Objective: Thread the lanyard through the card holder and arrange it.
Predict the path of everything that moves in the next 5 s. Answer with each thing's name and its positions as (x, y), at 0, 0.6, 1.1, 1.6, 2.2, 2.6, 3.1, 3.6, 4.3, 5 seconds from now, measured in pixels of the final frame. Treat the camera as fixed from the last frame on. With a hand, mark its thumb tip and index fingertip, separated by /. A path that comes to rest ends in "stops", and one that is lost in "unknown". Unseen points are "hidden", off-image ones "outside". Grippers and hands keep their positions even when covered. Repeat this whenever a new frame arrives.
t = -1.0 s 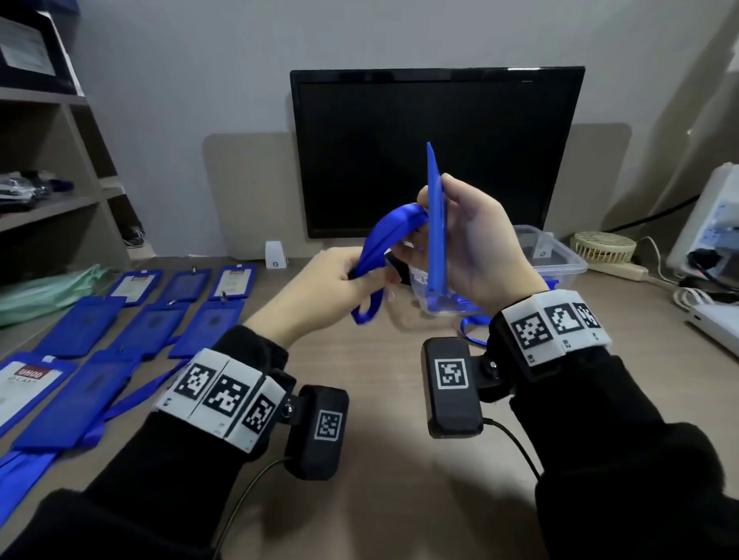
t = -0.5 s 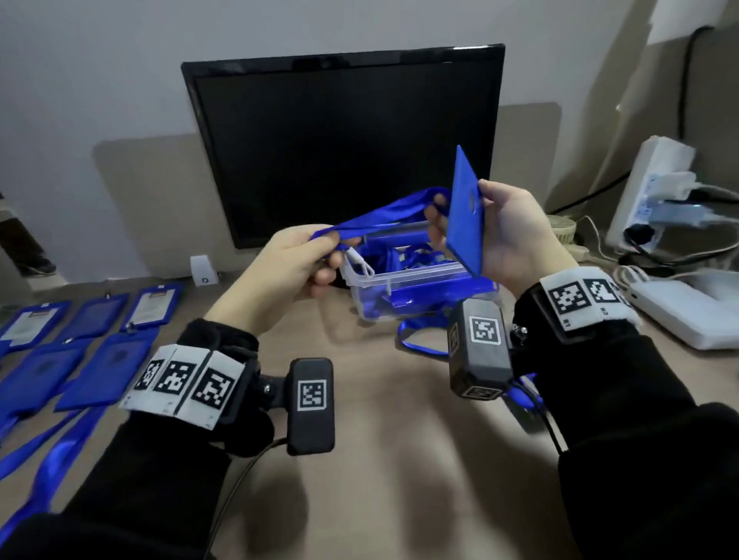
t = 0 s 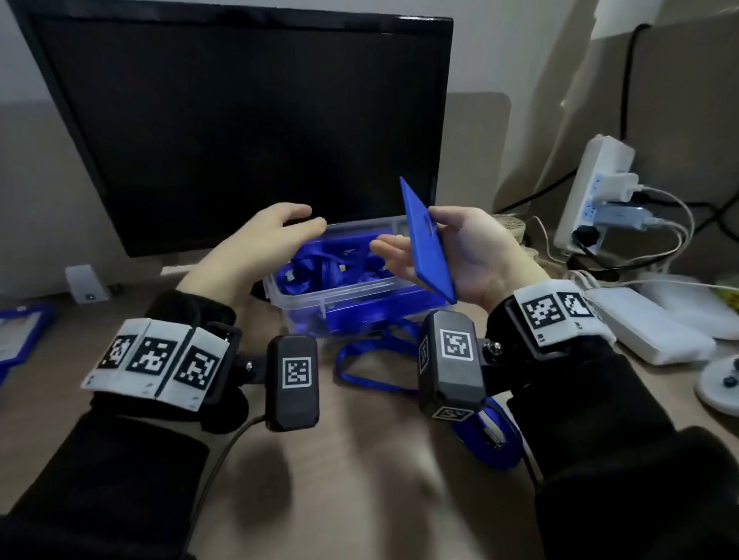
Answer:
blue plastic card holder: (426, 240) (449, 213) (450, 207) (392, 228) (211, 285) (175, 356) (240, 319) (246, 298) (182, 309) (204, 342)
blue lanyard with metal clip: (398, 372) (398, 372) (405, 393) (276, 278) (68, 333) (56, 352) (138, 416) (163, 436) (143, 441) (126, 433)
left hand: (325, 220)/(315, 209) (408, 361)/(427, 376) (404, 384)/(423, 401) (255, 253)/(271, 230) (1, 263)/outside (3, 256)/(12, 239) (134, 306)/(153, 289) (129, 260)/(123, 304) (104, 266)/(112, 249) (96, 247)/(93, 235)
right hand: (423, 211)/(397, 227) (454, 165)/(427, 188) (455, 157)/(427, 182) (387, 154)/(361, 185) (191, 225)/(161, 253) (98, 275)/(67, 348) (167, 237)/(167, 296) (208, 220)/(196, 267) (146, 197)/(138, 257) (158, 246)/(156, 278)

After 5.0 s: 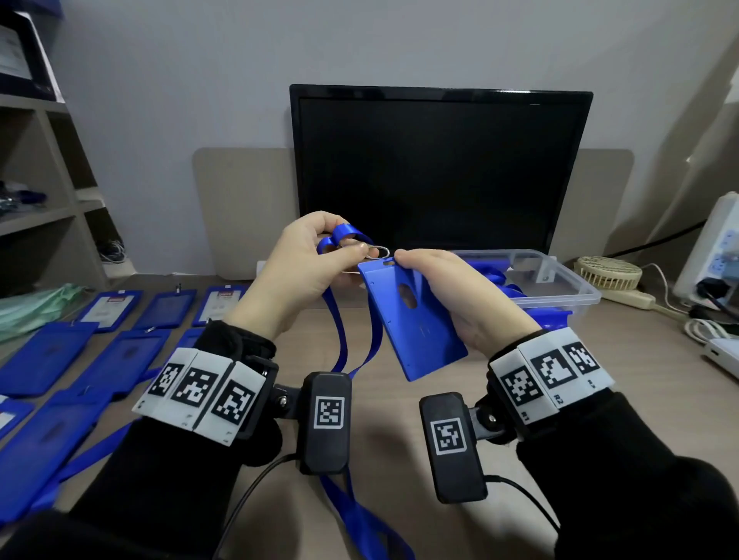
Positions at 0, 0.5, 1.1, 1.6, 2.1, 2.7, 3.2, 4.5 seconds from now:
blue plastic card holder: (411, 318) (411, 319) (414, 310) (423, 306) (412, 305) (429, 294) (401, 304) (353, 236)
blue lanyard with metal clip: (350, 372) (350, 374) (351, 371) (347, 373) (348, 374) (351, 376) (341, 379) (315, 358)
left hand: (365, 246)/(360, 238) (369, 253)/(357, 230) (376, 267)/(386, 270) (361, 237)/(355, 271) (376, 251)/(378, 276) (394, 249)/(395, 268) (357, 261)/(332, 289) (335, 201)/(350, 196)
right hand: (395, 249)/(386, 270) (391, 244)/(373, 260) (399, 243)/(392, 269) (423, 265)/(401, 265) (401, 268)/(379, 271) (410, 262)/(395, 270) (373, 239)/(350, 294) (368, 242)/(350, 255)

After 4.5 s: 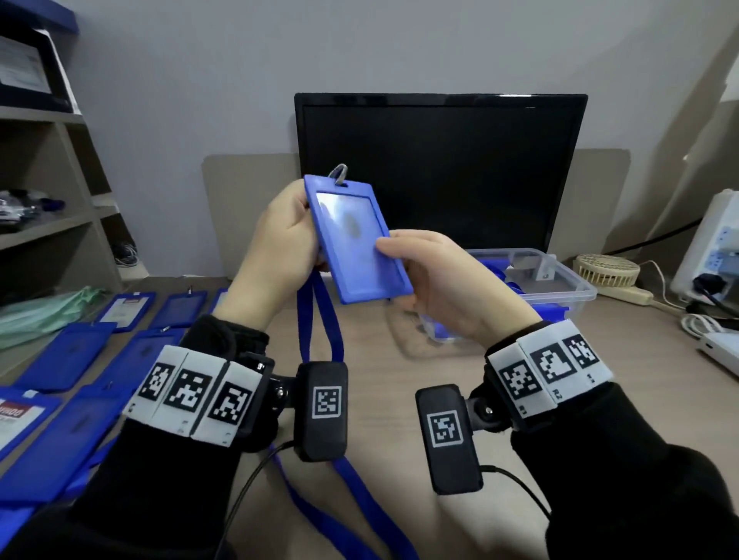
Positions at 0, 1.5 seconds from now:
blue plastic card holder: (357, 239) (144, 437)
blue lanyard with metal clip: (322, 352) outside
left hand: (339, 207)/(353, 202) outside
right hand: (370, 245)/(354, 256) (179, 425)/(170, 437)

